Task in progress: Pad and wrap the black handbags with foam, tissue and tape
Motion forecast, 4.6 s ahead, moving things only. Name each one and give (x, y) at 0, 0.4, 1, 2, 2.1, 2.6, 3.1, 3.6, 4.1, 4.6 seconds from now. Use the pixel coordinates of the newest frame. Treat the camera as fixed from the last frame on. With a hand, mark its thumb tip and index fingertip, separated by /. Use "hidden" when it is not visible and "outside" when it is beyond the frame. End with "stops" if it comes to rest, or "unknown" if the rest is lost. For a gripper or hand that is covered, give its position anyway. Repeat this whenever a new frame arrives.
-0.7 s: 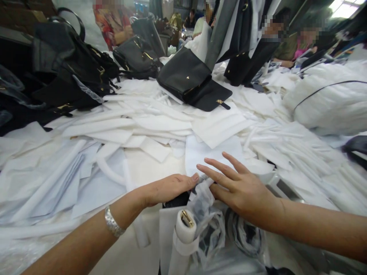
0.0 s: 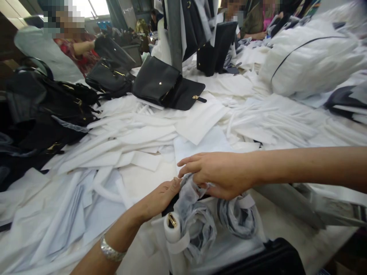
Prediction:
black handbag with wrapped straps: (218, 237) (221, 235) (218, 235) (230, 252) (234, 249) (231, 258) (228, 265) (229, 246) (216, 229) (207, 217)
long translucent wrapping strip: hidden hidden hidden hidden hidden (249, 235) (221, 236) (254, 231) (225, 224) (223, 210)
left hand: (181, 177)/(192, 200) (170, 172)/(194, 184) (171, 173)/(193, 181) (179, 200)/(183, 185) (190, 226)/(199, 213) (204, 254)/(220, 223) (198, 227)/(207, 214) (211, 219)/(218, 209) (205, 251)/(212, 244) (195, 184)/(194, 190)
right hand: (207, 191)/(204, 197) (202, 180)/(199, 180) (197, 177)/(204, 176) (236, 176)/(214, 175) (242, 182)/(213, 182) (247, 232)/(229, 231) outside (208, 183)/(191, 184) (214, 201)/(203, 200) (223, 196)/(203, 195)

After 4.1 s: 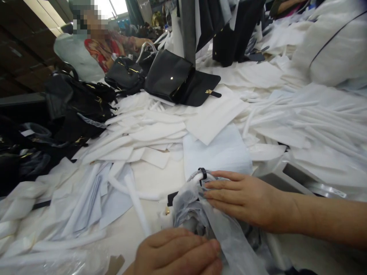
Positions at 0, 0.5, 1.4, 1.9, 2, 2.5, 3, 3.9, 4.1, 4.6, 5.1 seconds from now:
black handbag with wrapped straps: (221, 244) (212, 227) (213, 222) (221, 223) (222, 230) outside outside outside outside outside outside
long translucent wrapping strip: (232, 241) (231, 223) (230, 221) (216, 221) (237, 229) outside (244, 264) outside outside outside outside
left hand: (205, 271)/(215, 263) (202, 188)/(201, 194) (210, 197)/(210, 189) (218, 180)/(222, 178) (212, 176)/(218, 175) outside/(235, 252) outside outside outside outside outside
right hand: (221, 210)/(210, 207) (232, 208)/(210, 202) (245, 218)/(216, 214) (230, 196)/(214, 201) (232, 196)/(220, 204) (249, 260)/(231, 251) unknown

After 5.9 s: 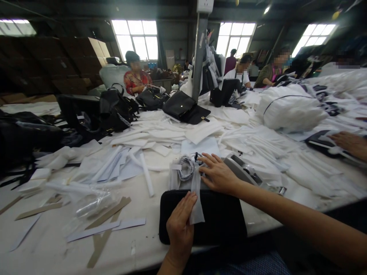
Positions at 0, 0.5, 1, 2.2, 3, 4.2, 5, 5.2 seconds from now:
long translucent wrapping strip: (196, 197) (204, 192) (203, 192) (204, 193) (204, 196) (200, 204) (200, 208) (199, 212)
left hand: (190, 211)/(197, 197) (195, 205)/(208, 193) (195, 205)/(208, 195) (198, 208)/(212, 201) (198, 213)/(211, 206) (197, 238)/(210, 229) (199, 248)/(210, 239) (197, 244)/(208, 236)

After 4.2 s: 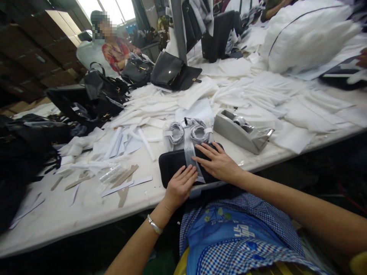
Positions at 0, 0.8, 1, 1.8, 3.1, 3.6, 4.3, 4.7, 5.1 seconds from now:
long translucent wrapping strip: (192, 159) (192, 161) (192, 165) (195, 177) (192, 167) (193, 169) (196, 185) (194, 178) (192, 168)
left hand: (192, 182)/(200, 174) (192, 187)/(200, 180) (191, 186)/(200, 179) (193, 188)/(200, 181) (199, 200)/(202, 190) (196, 189)/(200, 183) (196, 189)/(201, 183) (195, 197)/(201, 185) (195, 192)/(200, 184)
right hand: (203, 165)/(193, 158) (204, 167)/(193, 163) (203, 167)/(194, 163) (201, 211)/(204, 216) (213, 183)/(196, 180) (216, 201)/(206, 197) (203, 220)/(205, 219) (200, 205)/(205, 209) (199, 181)/(199, 185)

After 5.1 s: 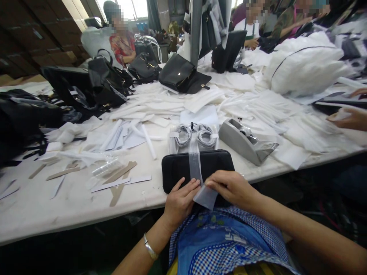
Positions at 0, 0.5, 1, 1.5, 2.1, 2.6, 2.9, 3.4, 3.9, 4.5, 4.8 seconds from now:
long translucent wrapping strip: (197, 171) (200, 189) (197, 175) (196, 170) (194, 160) (195, 159) (194, 158) (195, 154) (195, 158) (195, 156) (195, 155)
piece of clear tape: hidden hidden hidden hidden hidden hidden hidden hidden hidden (256, 134) (265, 132)
left hand: (197, 196)/(203, 188) (195, 194)/(203, 188) (194, 194)/(202, 187) (195, 194)/(201, 185) (187, 182)/(195, 174) (192, 173)/(188, 158) (193, 171)/(189, 157) (194, 174)/(200, 163) stops
right hand: (205, 185)/(204, 189) (215, 168)/(205, 167) (208, 196)/(199, 194) (202, 177)/(198, 180) (205, 171)/(197, 174) (199, 168)/(197, 169) (198, 164)/(199, 168) (200, 154)/(199, 148) (267, 134)/(264, 136) (256, 135)/(257, 139) (271, 130)/(268, 135)

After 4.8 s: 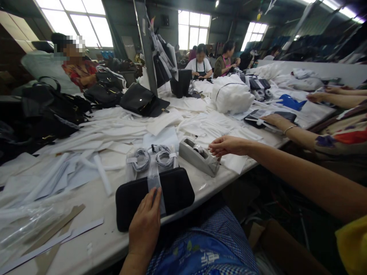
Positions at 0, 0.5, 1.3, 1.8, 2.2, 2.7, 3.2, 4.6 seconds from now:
long translucent wrapping strip: (154, 181) (154, 181) (153, 182) (155, 189) (153, 186) (153, 184) (153, 183) (146, 191)
piece of clear tape: (207, 149) (224, 164) (183, 179) (154, 187) (154, 184) (154, 180) hidden hidden
left hand: (155, 204)/(160, 188) (156, 204)/(160, 188) (155, 204)/(160, 189) (155, 205)/(158, 191) (154, 204)/(159, 191) (154, 205)/(159, 192) (154, 205)/(160, 191) (139, 188)/(128, 178)
right hand: (209, 148)/(211, 151) (227, 164)/(226, 167) (175, 189)/(176, 188) (154, 183)/(155, 182) unknown

